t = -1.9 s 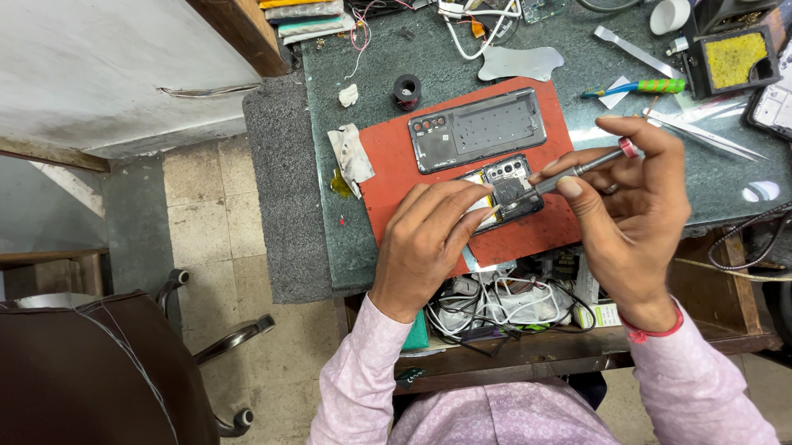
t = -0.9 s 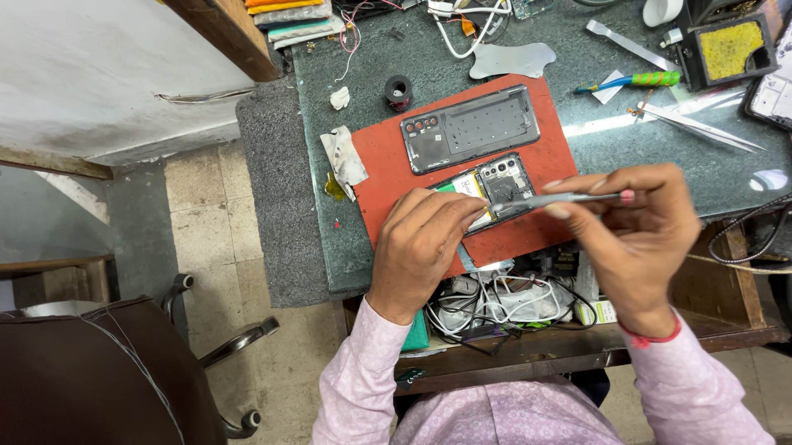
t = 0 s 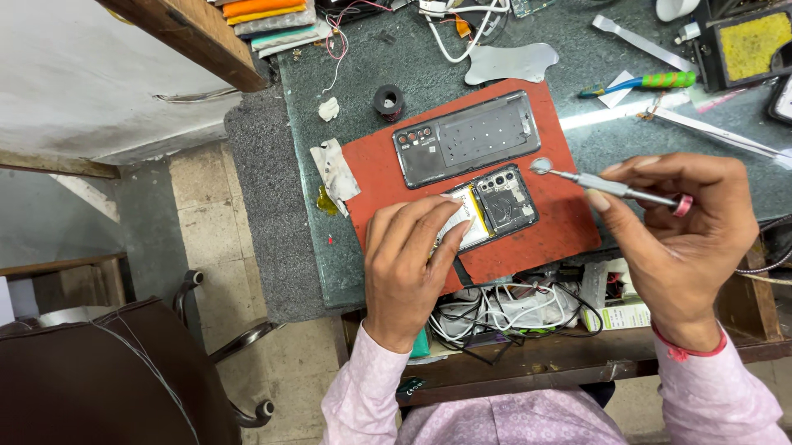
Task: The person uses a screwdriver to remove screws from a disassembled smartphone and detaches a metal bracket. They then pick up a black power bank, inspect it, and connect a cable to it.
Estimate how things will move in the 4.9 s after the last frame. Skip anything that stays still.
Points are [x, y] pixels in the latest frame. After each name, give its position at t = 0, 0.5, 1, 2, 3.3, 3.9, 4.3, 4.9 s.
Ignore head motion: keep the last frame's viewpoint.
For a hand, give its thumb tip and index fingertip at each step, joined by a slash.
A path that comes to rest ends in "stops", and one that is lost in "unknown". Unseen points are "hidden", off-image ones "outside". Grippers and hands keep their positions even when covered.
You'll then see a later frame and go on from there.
silver screwdriver with red cap: [614, 188] [628, 156] [598, 162] stops
small round metal piece: [541, 166] [550, 136] [563, 124] stops
left hand: [462, 226]/[454, 206] [464, 231]/[453, 208] [475, 256]/[443, 209] [475, 260]/[434, 206] [472, 264]/[431, 204] [476, 258]/[435, 203] [477, 258]/[437, 202] [498, 278]/[473, 217]
right hand: [600, 193]/[655, 171] [615, 166]/[653, 153] [599, 173]/[610, 174] [482, 214]/[513, 194] [476, 211]/[498, 195] [492, 236]/[522, 163] [512, 243]/[518, 156] [518, 239]/[523, 162]

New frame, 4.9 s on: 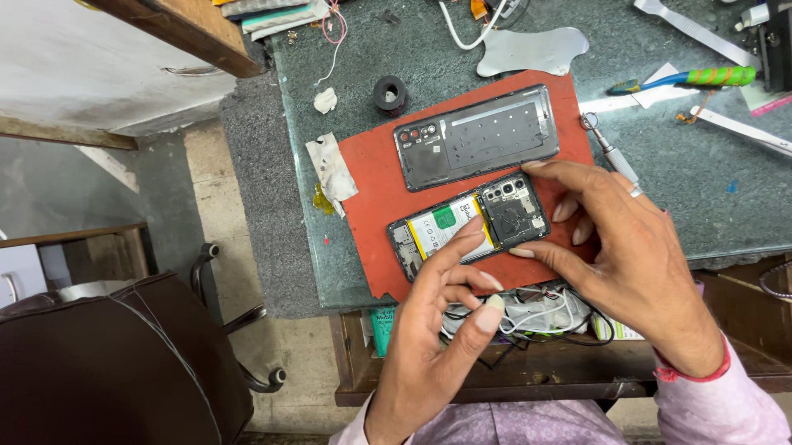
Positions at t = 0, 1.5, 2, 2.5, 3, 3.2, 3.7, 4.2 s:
black and metal motherboard bracket: [512, 211] [512, 211] [516, 218] [517, 220] [532, 224] [544, 213] [564, 200] [562, 205]
left hand: [493, 309]/[474, 233] [437, 274]/[465, 222] [442, 277]/[468, 221] [444, 276]/[467, 218] [460, 280]/[489, 216] [475, 301]/[487, 220] [471, 276]/[418, 221] [483, 278]/[427, 211]
right hand: [526, 255]/[537, 171] [528, 258]/[542, 179] [526, 258]/[538, 177] [526, 259]/[537, 175] [532, 261]/[542, 180] [536, 244]/[549, 176] [570, 210]/[588, 157] [556, 203]/[562, 149]

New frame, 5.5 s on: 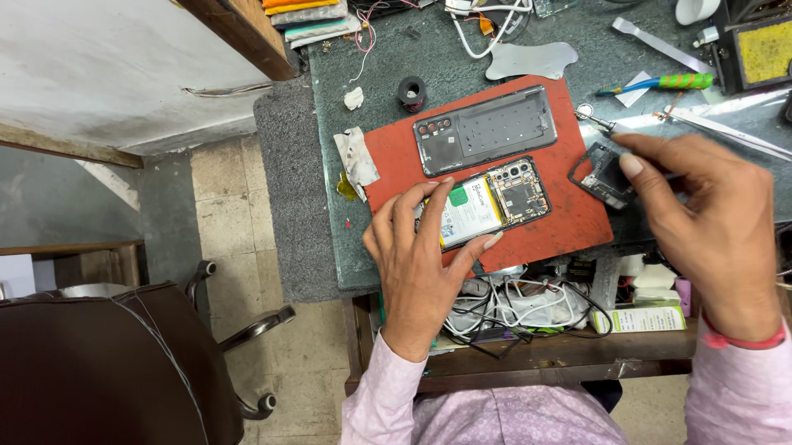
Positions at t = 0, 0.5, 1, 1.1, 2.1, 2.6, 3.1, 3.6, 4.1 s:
left hand: [494, 243]/[447, 185] [493, 247]/[450, 182] [492, 250]/[454, 187] [493, 249]/[454, 188] [497, 231]/[450, 181] [492, 226]/[454, 182] stops
right hand: [629, 158]/[625, 135] [665, 159]/[671, 156] [581, 206]/[588, 196] [600, 196]/[610, 192] [598, 70]/[595, 44] outside unknown

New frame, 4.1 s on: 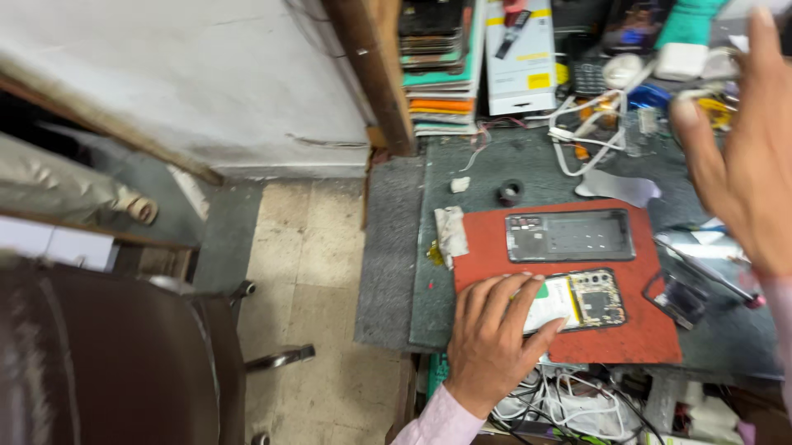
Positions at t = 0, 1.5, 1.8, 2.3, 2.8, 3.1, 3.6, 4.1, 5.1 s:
black power bank: hidden outside [298, 383] [613, 295] [609, 302] [622, 338] [645, 377] [633, 372] [584, 328]
left hand: [563, 328]/[538, 283] outside [286, 396]/[278, 368] [609, 310]/[646, 309] [635, 330]/[611, 247] [652, 376]/[634, 296] [688, 435]/[646, 366] [662, 431]/[630, 352] [519, 282]/[603, 275]
right hand: [688, 123]/[751, 54] [585, 283]/[585, 279] [594, 329]/[594, 316] [627, 326]/[600, 304] [614, 317]/[623, 294] [621, 330]/[626, 295] [624, 345]/[627, 299] [615, 341]/[634, 303] [601, 361]/[598, 294]

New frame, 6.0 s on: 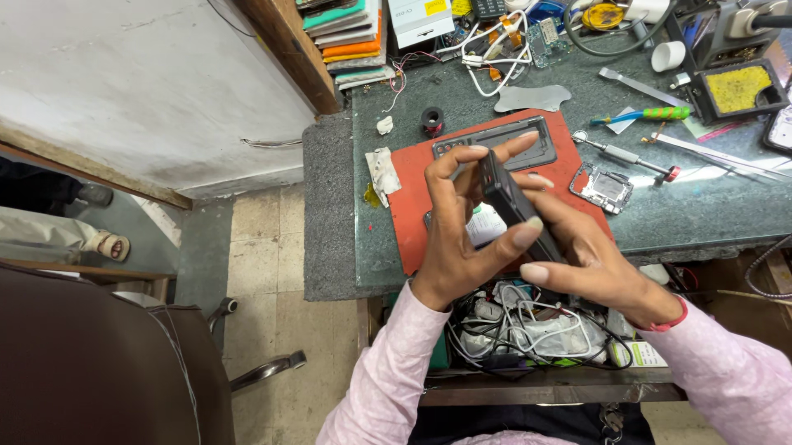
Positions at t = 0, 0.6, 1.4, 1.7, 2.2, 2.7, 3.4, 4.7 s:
black power bank: [520, 208] [543, 230] [548, 210] [545, 211] [539, 212] [535, 209] [550, 235] [558, 242]
left hand: [535, 232]/[482, 160] [557, 276]/[506, 191] [536, 249]/[507, 176] [535, 247]/[506, 177] [531, 245]/[500, 179] [528, 241]/[497, 175] [548, 277]/[520, 199] [539, 251]/[507, 195]
right hand: [534, 273]/[507, 203] [542, 284]/[531, 202] [527, 235]/[564, 166] [529, 237]/[564, 168] [519, 234]/[563, 169] [521, 228]/[558, 167] [522, 279]/[555, 196] [563, 272]/[503, 254]

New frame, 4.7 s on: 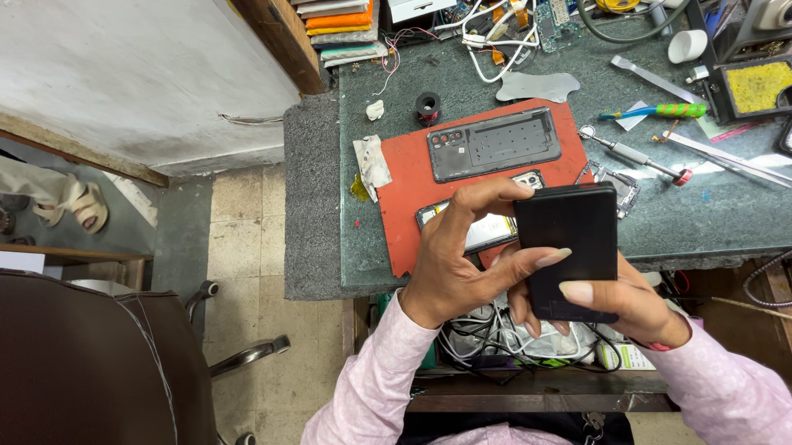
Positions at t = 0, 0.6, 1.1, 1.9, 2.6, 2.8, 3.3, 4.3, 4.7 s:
black power bank: [568, 252] [572, 263] [574, 256] [500, 235] [515, 254] [525, 267] [548, 305] [545, 283] [542, 278]
left hand: [548, 263]/[516, 200] [569, 310]/[542, 187] [560, 261]/[552, 183] [500, 200]/[523, 147] [558, 234]/[584, 193] [558, 273]/[593, 231] [578, 339]/[615, 302] [576, 314]/[614, 274] [576, 306]/[610, 267]
right hand: [572, 286]/[506, 258] [637, 237]/[560, 308] [547, 285]/[545, 244] [703, 333]/[709, 302] [676, 304]/[692, 293] [684, 319]/[693, 300] [682, 313]/[681, 319] [643, 323]/[639, 303] [633, 325]/[648, 311]

